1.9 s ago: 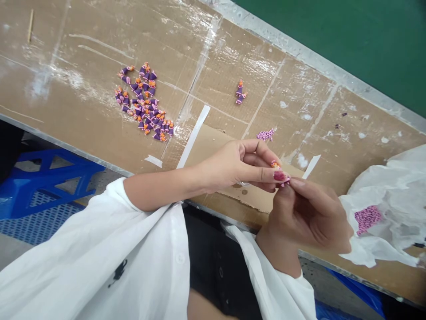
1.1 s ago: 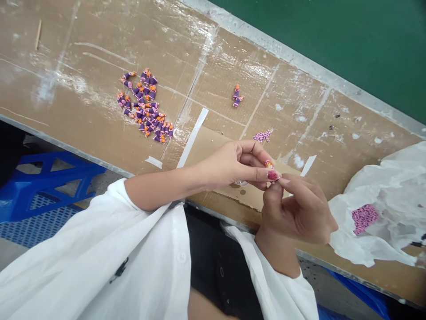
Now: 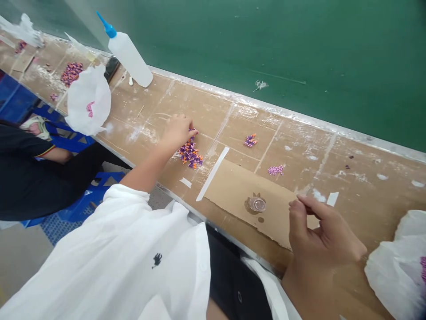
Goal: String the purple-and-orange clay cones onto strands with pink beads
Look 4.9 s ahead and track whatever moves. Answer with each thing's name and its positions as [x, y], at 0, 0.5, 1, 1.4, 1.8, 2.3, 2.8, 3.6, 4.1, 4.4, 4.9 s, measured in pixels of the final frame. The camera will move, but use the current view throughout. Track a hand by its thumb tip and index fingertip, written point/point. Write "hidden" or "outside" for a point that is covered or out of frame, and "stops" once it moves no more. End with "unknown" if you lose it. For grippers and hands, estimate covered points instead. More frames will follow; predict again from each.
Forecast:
purple-and-orange clay cone: [192, 132] [201, 118] [282, 197] [271, 189] [256, 167] [260, 175] [262, 176] [268, 189] [268, 192] [270, 189] [270, 197]
left hand: [195, 131]/[191, 130] [207, 118]/[203, 124] [302, 200]/[275, 203] [287, 187]/[269, 196] [270, 155]/[253, 172] [279, 166]/[264, 171] [279, 171]/[264, 176] [283, 192]/[270, 192] [288, 191]/[270, 196] [288, 190]/[268, 194] [277, 200]/[266, 204]
right hand: [297, 202]/[293, 198] [301, 199]/[297, 194] [276, 199]/[276, 190] [271, 194]/[271, 184] [287, 177]/[284, 175] [290, 176]/[285, 177] [288, 177]/[280, 178] [289, 185]/[286, 187] [277, 194]/[273, 191] [272, 196]/[272, 194] [272, 202]/[274, 207]

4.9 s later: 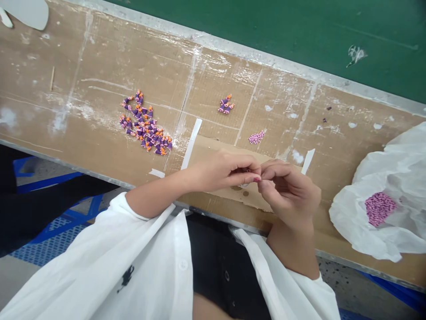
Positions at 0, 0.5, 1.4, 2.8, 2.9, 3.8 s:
purple-and-orange clay cone: [256, 176] [256, 179] [247, 146] [255, 172] stops
left hand: [264, 180]/[251, 185] [266, 185]/[256, 187] [260, 152]/[257, 145] [273, 175]/[257, 173] [273, 176]/[256, 173] [278, 179]/[257, 176]
right hand: [256, 180]/[260, 187] [260, 182]/[264, 188] [268, 184]/[269, 190] [261, 176]/[263, 185] stops

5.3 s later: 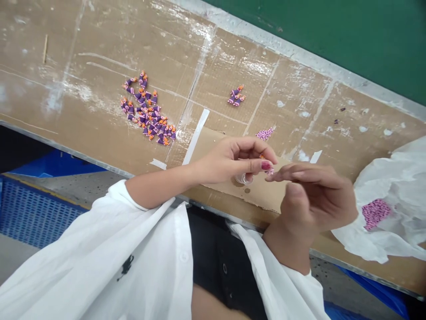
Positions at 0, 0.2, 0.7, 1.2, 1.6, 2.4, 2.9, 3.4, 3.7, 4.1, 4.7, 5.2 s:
purple-and-orange clay cone: [268, 167] [261, 146] [251, 92] stops
purple-and-orange clay cone: hidden hidden hidden [143, 82] [133, 44] [252, 144] [257, 152] [258, 163] [257, 163] [260, 163] [264, 167] [258, 144]
left hand: [288, 173]/[269, 167] [271, 148]/[262, 148] [216, 78]/[223, 69] [144, 80]/[142, 83] [147, 49]/[143, 57] [269, 142]/[254, 141] [276, 150]/[257, 149] [279, 167]/[260, 163] [281, 168]/[259, 163] [279, 157]/[262, 162] [281, 174]/[263, 170] [272, 152]/[265, 140]
right hand: [280, 179]/[290, 179] [308, 174]/[314, 176] [296, 174]/[300, 179] [295, 174]/[299, 180] [287, 157]/[284, 158] [269, 142]/[269, 147] [264, 143]/[260, 145] [268, 155]/[265, 159] [265, 160]/[261, 162] [261, 161]/[266, 160] [265, 166]/[268, 174] [255, 179]/[262, 187]

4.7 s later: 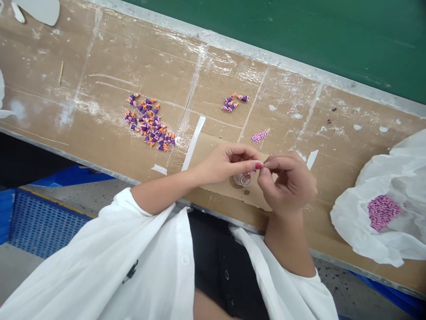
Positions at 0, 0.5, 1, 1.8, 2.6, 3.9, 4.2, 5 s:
purple-and-orange clay cone: [256, 167] [249, 146] [250, 144] [254, 164] [256, 163] [234, 101] [234, 101] hidden
purple-and-orange clay cone: hidden hidden hidden hidden hidden [159, 109] [209, 118] [243, 149]
left hand: [272, 173]/[258, 171] [263, 152]/[258, 142] [260, 150]/[254, 143] [264, 162]/[252, 160] [263, 168]/[256, 161] [156, 107]/[158, 113] [209, 119]/[206, 124] [257, 141]/[248, 143]
right hand: [260, 166]/[263, 174] [252, 180]/[260, 188] [258, 178]/[260, 187] [262, 168]/[258, 177] [256, 176]/[265, 173] [272, 152]/[268, 154] [258, 146]/[255, 147] [256, 145]/[254, 148]

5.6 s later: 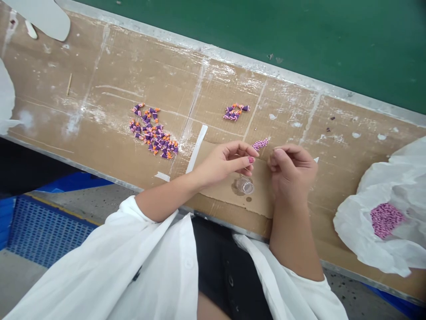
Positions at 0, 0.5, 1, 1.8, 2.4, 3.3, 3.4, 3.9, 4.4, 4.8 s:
purple-and-orange clay cone: [251, 164] [260, 172] [259, 174] [262, 177] [259, 175] [254, 156] [255, 153] [258, 164] [264, 175] [262, 176]
left hand: [265, 162]/[254, 160] [276, 174]/[261, 174] [277, 178]/[256, 176] [271, 180]/[261, 180] [263, 175]/[257, 181] [263, 161]/[263, 159] [264, 162]/[265, 153] [269, 171]/[255, 161] [273, 176]/[259, 171] [274, 179]/[259, 170]
right hand: [274, 150]/[275, 155] [268, 168]/[266, 170] [261, 172]/[263, 172] [264, 175]/[266, 176] [260, 174]/[265, 177] [257, 188]/[263, 194] [254, 188]/[260, 195] [264, 187]/[266, 195] [264, 184]/[266, 188] [264, 183]/[262, 187]

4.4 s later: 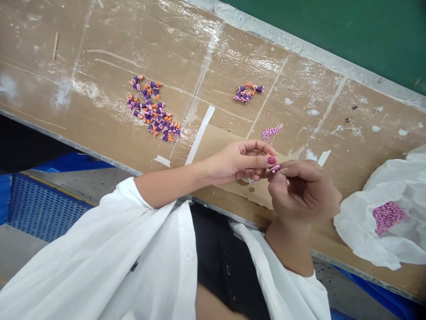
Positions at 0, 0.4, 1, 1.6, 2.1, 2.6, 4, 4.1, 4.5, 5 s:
purple-and-orange clay cone: [273, 164] [271, 164] [272, 166] [273, 166] [272, 165] [271, 160] [246, 90] [246, 90] hidden hidden
purple-and-orange clay cone: hidden hidden hidden hidden hidden hidden [158, 91] [158, 83] [234, 107] [255, 129]
left hand: [288, 163]/[268, 159] [290, 166]/[269, 157] [294, 171]/[269, 161] [295, 171]/[269, 161] [298, 175]/[270, 162] [289, 160]/[272, 156] [156, 84]/[159, 87] [157, 78]/[162, 79] [244, 107]/[235, 100] [273, 125]/[250, 122]
right hand: [273, 173]/[276, 177] [273, 172]/[272, 176] [270, 174]/[273, 181] [268, 173]/[273, 178] [269, 175]/[272, 179] [267, 171]/[277, 172] [283, 144]/[278, 145] [278, 140]/[273, 141] [267, 119]/[261, 125] [270, 113]/[271, 119]

